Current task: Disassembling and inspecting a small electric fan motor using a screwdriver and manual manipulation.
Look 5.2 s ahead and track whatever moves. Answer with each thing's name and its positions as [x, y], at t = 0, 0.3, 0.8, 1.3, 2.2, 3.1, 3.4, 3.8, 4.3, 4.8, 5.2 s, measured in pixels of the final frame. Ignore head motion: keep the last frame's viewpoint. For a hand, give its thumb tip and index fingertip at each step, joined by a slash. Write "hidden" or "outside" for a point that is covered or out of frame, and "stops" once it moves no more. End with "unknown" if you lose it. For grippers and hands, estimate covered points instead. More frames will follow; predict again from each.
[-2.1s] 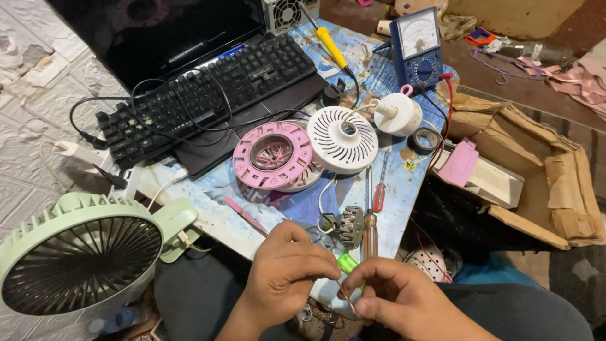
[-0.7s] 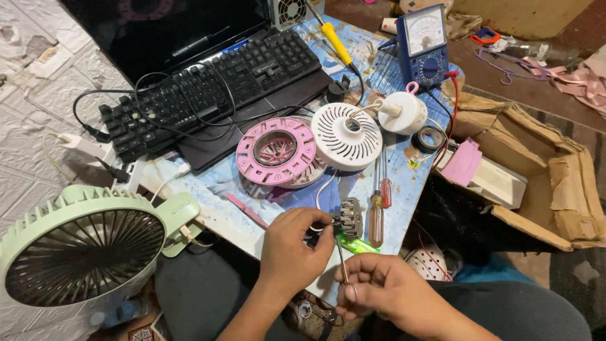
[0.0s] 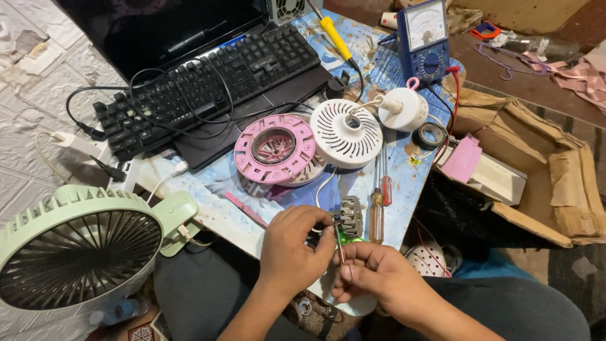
thin metal scissors-like tool: [342, 258] [341, 258] [342, 258] [342, 252] [344, 252] [349, 250] [349, 252] [350, 258] [351, 259] [355, 260] [358, 259]
left hand: [327, 230]/[328, 227] [325, 230]/[327, 227] [329, 223]/[335, 208] [324, 221]/[328, 216] [317, 214]/[323, 206] [336, 223]/[339, 219] [337, 224]/[340, 222] [338, 229]/[338, 226] [342, 231]/[343, 235] stops
right hand: [341, 271]/[334, 266] [338, 273]/[334, 266] [340, 273]/[334, 266] [341, 265]/[333, 259] [343, 269]/[334, 259] [351, 268]/[342, 256] [350, 269]/[344, 257] [349, 270]/[345, 254] [350, 270]/[351, 258] [352, 271]/[352, 249] [354, 268]/[353, 251]

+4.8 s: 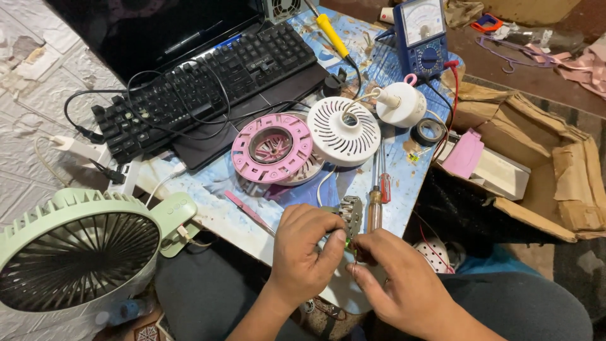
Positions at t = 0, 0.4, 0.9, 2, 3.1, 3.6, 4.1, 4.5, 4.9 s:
thin metal scissors-like tool: [354, 259] [357, 258] [359, 255] [362, 253] [362, 255] [364, 260] [384, 230] [381, 233] [379, 236]
left hand: [340, 231]/[341, 238] [341, 229]/[343, 236] [343, 227]/[346, 231] [327, 225]/[346, 227] [346, 229]/[342, 226] [342, 227]/[341, 231] [347, 225]/[344, 223] [355, 231]/[355, 230] [357, 231]/[356, 230]
right hand: [352, 269]/[351, 248] [353, 266]/[353, 249] [355, 265]/[354, 244] [362, 273]/[356, 268] [360, 266]/[352, 250] [363, 274]/[356, 268] [381, 240]/[372, 225] [376, 248]/[370, 225] [376, 251]/[367, 228]

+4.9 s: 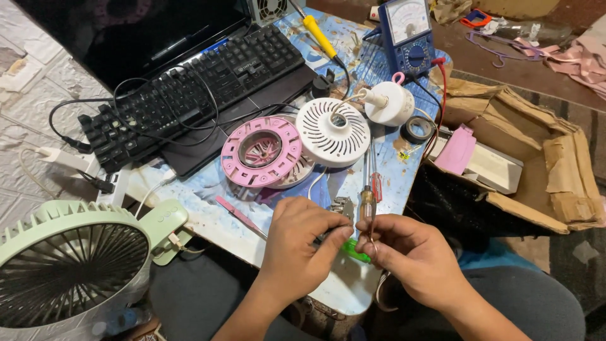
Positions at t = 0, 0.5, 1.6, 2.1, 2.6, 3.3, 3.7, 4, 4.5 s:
thin metal scissors-like tool: [371, 234] [373, 234] [359, 246] stops
left hand: [348, 230]/[348, 229] [342, 226]/[351, 216] [346, 219]/[346, 211] [345, 219]/[346, 219] [347, 220]/[347, 217] [347, 220]/[347, 217] [346, 220]/[342, 223] [350, 216]/[348, 211] [345, 217]/[335, 229]
right hand: [369, 250]/[360, 227] [366, 249]/[363, 223] [355, 258]/[355, 244] [354, 259]/[352, 240] [354, 257]/[352, 241] [355, 258]/[353, 241] [355, 258]/[352, 244] [358, 254]/[353, 237] [357, 256]/[354, 259]

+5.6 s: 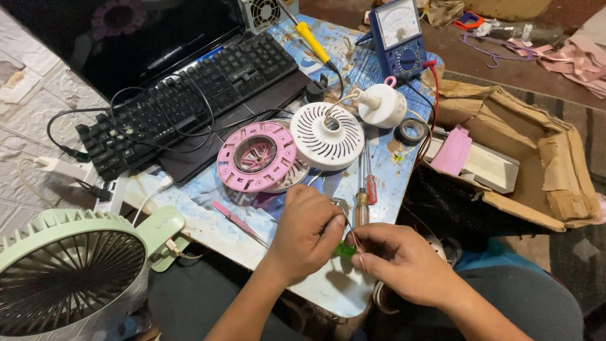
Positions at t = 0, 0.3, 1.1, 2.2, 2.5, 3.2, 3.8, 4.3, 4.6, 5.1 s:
left hand: [340, 216]/[337, 229] [342, 220]/[332, 231] [339, 224]/[328, 237] [339, 221]/[327, 235] [338, 223]/[325, 238] [340, 220]/[332, 232] [343, 220]/[332, 237] stops
right hand: [354, 257]/[348, 253] [352, 256]/[364, 259] [378, 255]/[358, 261] [355, 258]/[350, 238] [357, 261]/[347, 261] [355, 256]/[353, 251] [361, 259]/[354, 264] [379, 255]/[360, 262] [373, 260]/[352, 260] [358, 262]/[355, 266]

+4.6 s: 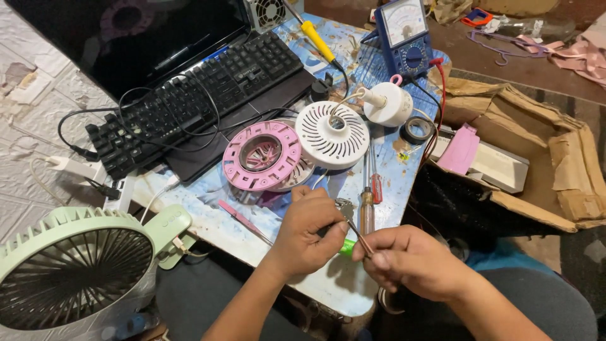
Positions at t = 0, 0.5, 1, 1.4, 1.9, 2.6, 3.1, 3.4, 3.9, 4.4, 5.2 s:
thin metal scissors-like tool: [365, 244] [362, 247] [367, 244] [371, 234] [365, 237] [360, 241] [356, 239] [358, 241] [363, 237] stops
left hand: [344, 224]/[334, 239] [343, 224]/[332, 240] [345, 227]/[336, 240] [340, 220]/[338, 235] [343, 214]/[350, 228] [339, 219]/[345, 241] [339, 220]/[340, 240] [339, 221]/[343, 233] [344, 217]/[341, 219] stops
right hand: [376, 261]/[355, 261] [360, 264]/[357, 267] [376, 261]/[360, 263] [378, 253]/[360, 250] [362, 255]/[361, 239] [363, 256]/[354, 236] [360, 254]/[351, 234] [359, 256]/[352, 241] [364, 249]/[357, 232] [362, 248]/[354, 226] [363, 247]/[353, 225]

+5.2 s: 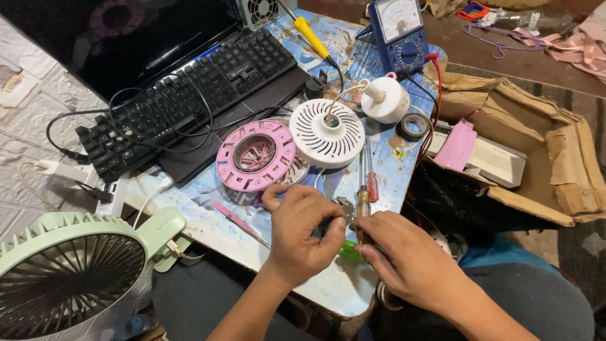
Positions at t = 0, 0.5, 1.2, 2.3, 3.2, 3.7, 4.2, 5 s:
thin metal scissors-like tool: [360, 236] [359, 239] [357, 240] [356, 247] [357, 238] [356, 244] [363, 240] [387, 174]
left hand: [339, 218]/[338, 224] [339, 208]/[341, 220] [342, 210]/[340, 222] [325, 214]/[335, 224] [335, 211]/[340, 223] [326, 218]/[337, 229] [325, 218]/[339, 229] [336, 212]/[337, 213]
right hand: [359, 247]/[349, 225] [357, 255]/[351, 239] [355, 258]/[346, 231] [357, 262]/[347, 265] [355, 254]/[347, 234] [358, 258]/[353, 262] [368, 258]/[348, 252] [400, 191]/[417, 203]

